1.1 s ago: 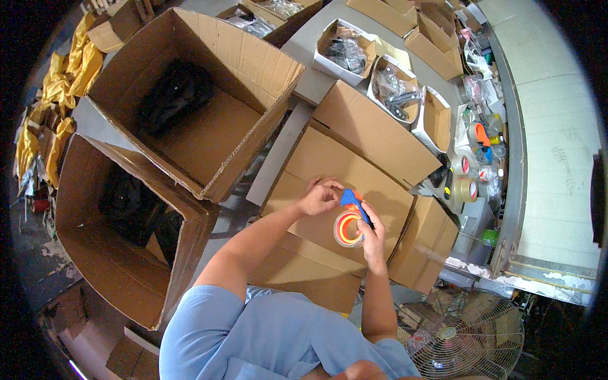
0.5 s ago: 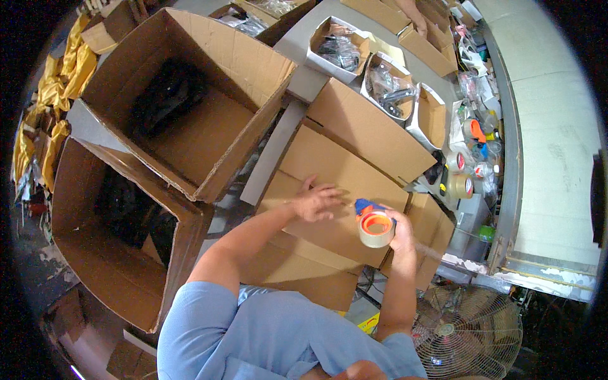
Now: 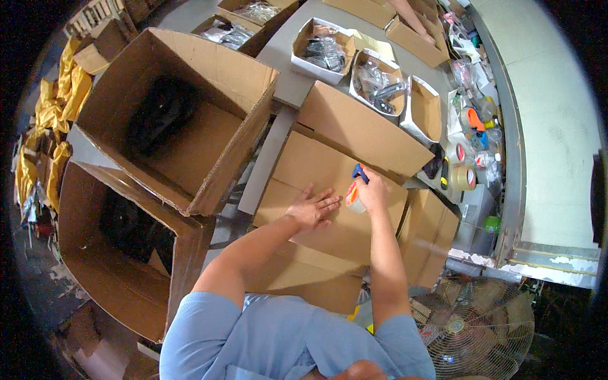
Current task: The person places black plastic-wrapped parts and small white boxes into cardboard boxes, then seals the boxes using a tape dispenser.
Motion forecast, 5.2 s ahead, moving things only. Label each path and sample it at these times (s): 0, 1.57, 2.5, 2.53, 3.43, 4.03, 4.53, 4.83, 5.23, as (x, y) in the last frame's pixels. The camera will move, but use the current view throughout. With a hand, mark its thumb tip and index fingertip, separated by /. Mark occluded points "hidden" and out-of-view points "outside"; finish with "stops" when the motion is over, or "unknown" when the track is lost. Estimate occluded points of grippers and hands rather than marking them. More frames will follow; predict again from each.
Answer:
blue and orange tape dispenser: (357, 189) (351, 248) (351, 248) (351, 248) (298, 195) (309, 208) (340, 223) (374, 234) (414, 242)
closed brown cardboard box: (328, 199) (308, 209) (315, 214) (316, 214) (317, 217) (326, 214) (330, 211) (329, 217) (337, 228)
left hand: (329, 222)/(338, 202) (305, 258)/(314, 239) (278, 217)/(270, 212) (280, 213)/(272, 207) (276, 174)/(287, 177) (278, 187)/(274, 182) (289, 192)/(284, 194) (273, 206)/(268, 212) (323, 203)/(319, 200)
right hand: (359, 178)/(363, 172) (345, 163)/(351, 167) (295, 149)/(306, 143) (297, 151)/(308, 144) (308, 214)/(308, 191) (328, 223)/(314, 200) (352, 240)/(338, 219) (377, 247)/(384, 225) (348, 270)/(367, 268)

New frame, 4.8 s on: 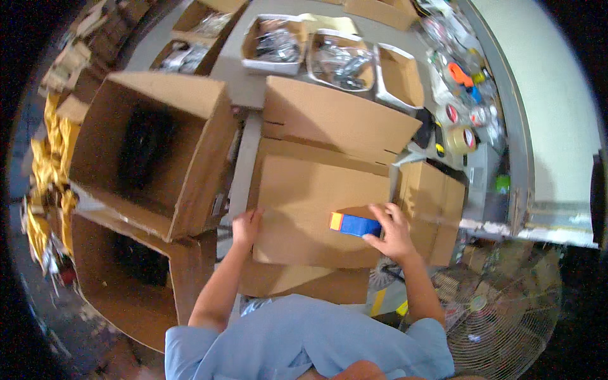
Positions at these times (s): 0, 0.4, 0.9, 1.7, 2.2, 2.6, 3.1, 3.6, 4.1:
blue and orange tape dispenser: (355, 225) (400, 228) (400, 228) (400, 228) (377, 232) (400, 217) (376, 221) (352, 220) (446, 282)
closed brown cardboard box: (318, 211) (322, 221) (305, 225) (289, 234) (278, 230) (283, 230) (279, 229) (274, 225) (391, 229)
left hand: (260, 211)/(258, 217) (307, 198)/(303, 196) (333, 172)/(334, 166) (326, 205)/(321, 199) (318, 212)/(318, 213) (324, 209)/(328, 208) (326, 236)/(325, 223) (216, 231)/(214, 228) (339, 198)/(345, 176)
right hand: (372, 235)/(373, 210) (352, 260)/(372, 255) (339, 247)/(354, 244) (326, 251)/(329, 253) (328, 235)/(330, 226) (371, 218)/(378, 214) (349, 213)/(360, 214) (336, 219)/(328, 214) (413, 280)/(413, 264)

